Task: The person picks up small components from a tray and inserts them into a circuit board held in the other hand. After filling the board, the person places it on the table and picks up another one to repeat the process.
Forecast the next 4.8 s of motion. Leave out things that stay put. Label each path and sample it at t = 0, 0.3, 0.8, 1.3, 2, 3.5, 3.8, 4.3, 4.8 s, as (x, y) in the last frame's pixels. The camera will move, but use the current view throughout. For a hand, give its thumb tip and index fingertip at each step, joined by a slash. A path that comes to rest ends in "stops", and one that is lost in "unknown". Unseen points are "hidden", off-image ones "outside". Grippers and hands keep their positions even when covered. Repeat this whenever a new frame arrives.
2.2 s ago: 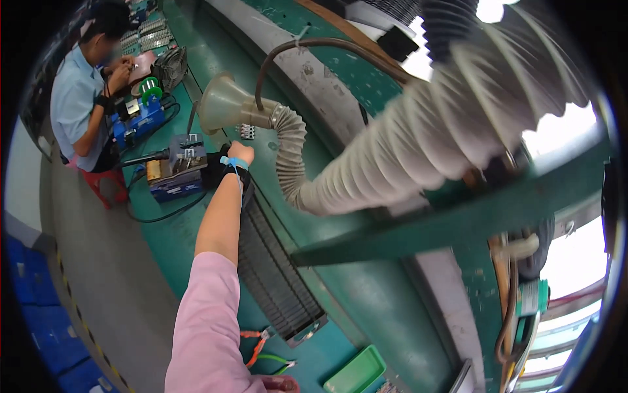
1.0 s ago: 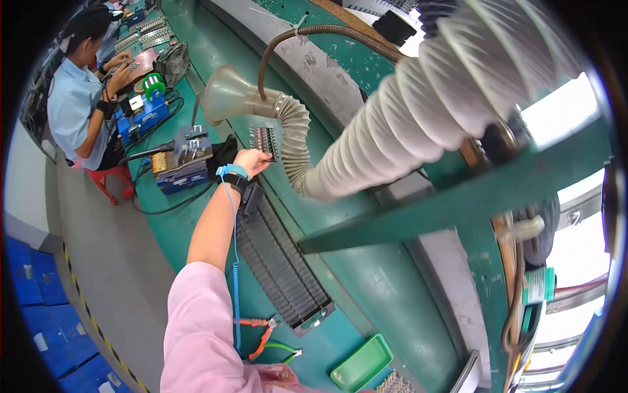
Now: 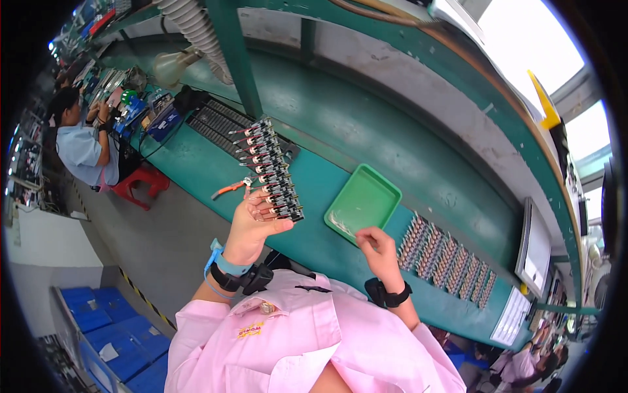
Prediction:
black circuit board strip with red wires: (273, 171) (317, 181) (325, 182) (312, 180) (278, 183) (286, 193) (291, 203) (307, 220) (325, 227)
left hand: (292, 224)/(282, 192) (335, 243)/(324, 208) (338, 242)/(332, 213) (323, 232)/(319, 204) (279, 198)/(273, 172) (291, 218)/(281, 181) (294, 224)/(290, 196) (305, 241)/(305, 217) (321, 247)/(325, 226)
right hand: (360, 240)/(358, 236) (344, 238)/(343, 237) (352, 237)/(354, 242) (343, 229)/(341, 233) (345, 228)/(346, 224) (337, 219)/(337, 219) (344, 213)/(343, 211) (359, 203)/(356, 201) (373, 199)/(372, 192)

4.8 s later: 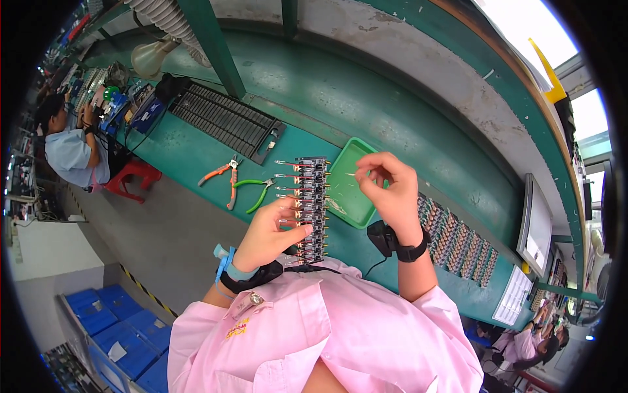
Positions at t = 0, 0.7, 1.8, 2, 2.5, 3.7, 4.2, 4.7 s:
black circuit board strip with red wires: (311, 208) (312, 217) stops
small thin metal pin: (351, 175) (338, 178) (335, 185) (337, 178) (340, 171) (328, 194) (331, 184) (330, 182)
left hand: (310, 230)/(312, 206) (310, 241)/(314, 218) stops
right hand: (363, 175)/(361, 167) (349, 180)/(369, 164) (347, 180)/(354, 171) (349, 177)/(357, 165) (352, 172)/(372, 153) (340, 191)/(345, 181) (341, 185)/(353, 169) (338, 181)/(362, 159)

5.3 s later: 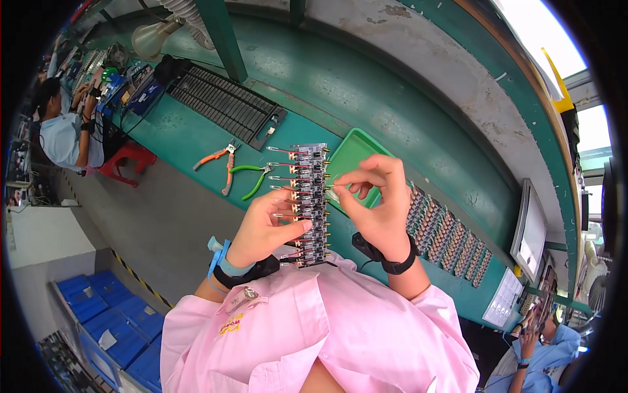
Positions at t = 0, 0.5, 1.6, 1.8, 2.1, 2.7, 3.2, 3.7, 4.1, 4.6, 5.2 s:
small thin metal pin: (331, 187) (330, 184) (330, 179) (331, 178) (334, 177) (333, 172) (331, 192) stops
right hand: (341, 186)/(365, 164) (340, 185)/(360, 167) (341, 184)/(359, 167) (342, 181)/(363, 163) (343, 178)/(369, 158) (340, 175)/(369, 160) (343, 198)/(355, 176) (340, 198)/(348, 174) (342, 196)/(343, 174) (338, 196)/(342, 169) (340, 191)/(358, 158)

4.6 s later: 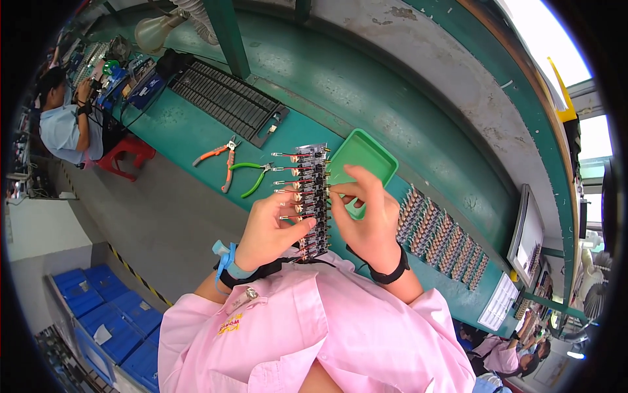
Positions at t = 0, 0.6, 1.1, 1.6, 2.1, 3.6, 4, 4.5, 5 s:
black circuit board strip with red wires: (313, 201) (316, 207) (314, 206) (315, 208) (315, 209) (284, 186) (283, 187) (299, 190) (313, 193)
small thin metal pin: hidden hidden hidden hidden hidden hidden hidden (345, 173) (339, 184)
left hand: (313, 223)/(313, 197) (314, 227)/(317, 201) (313, 225)/(314, 204) (314, 229)/(316, 204) (313, 229)/(316, 210) (287, 195)/(286, 180) (287, 199)/(286, 180) (300, 204)/(300, 179) (310, 208)/(311, 182)
right hand: (340, 197)/(346, 170) (342, 192)/(362, 160) (343, 196)/(369, 169) (343, 194)/(368, 169) (340, 193)/(365, 165) (329, 184)/(331, 185) (337, 176)/(338, 176) (352, 172)/(350, 165) (350, 188)/(355, 176)

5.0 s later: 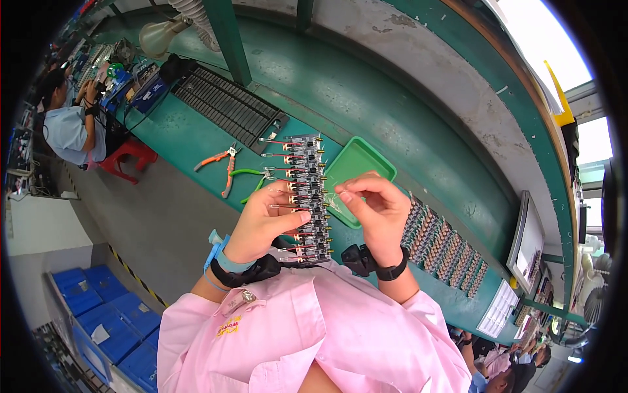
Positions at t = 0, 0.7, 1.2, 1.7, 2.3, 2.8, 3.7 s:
right hand: (345, 194)/(349, 183) (340, 200)/(342, 196) unknown

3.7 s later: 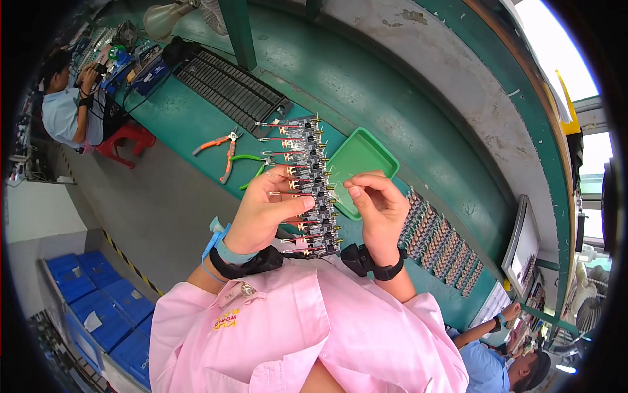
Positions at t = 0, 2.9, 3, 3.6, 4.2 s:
small thin metal pin: (344, 184) (336, 198) (336, 198) (333, 199) (337, 194)
right hand: (350, 191)/(353, 181) (344, 199)/(349, 194) (345, 199)/(350, 193) (345, 203)/(345, 198) (346, 199)/(347, 191)

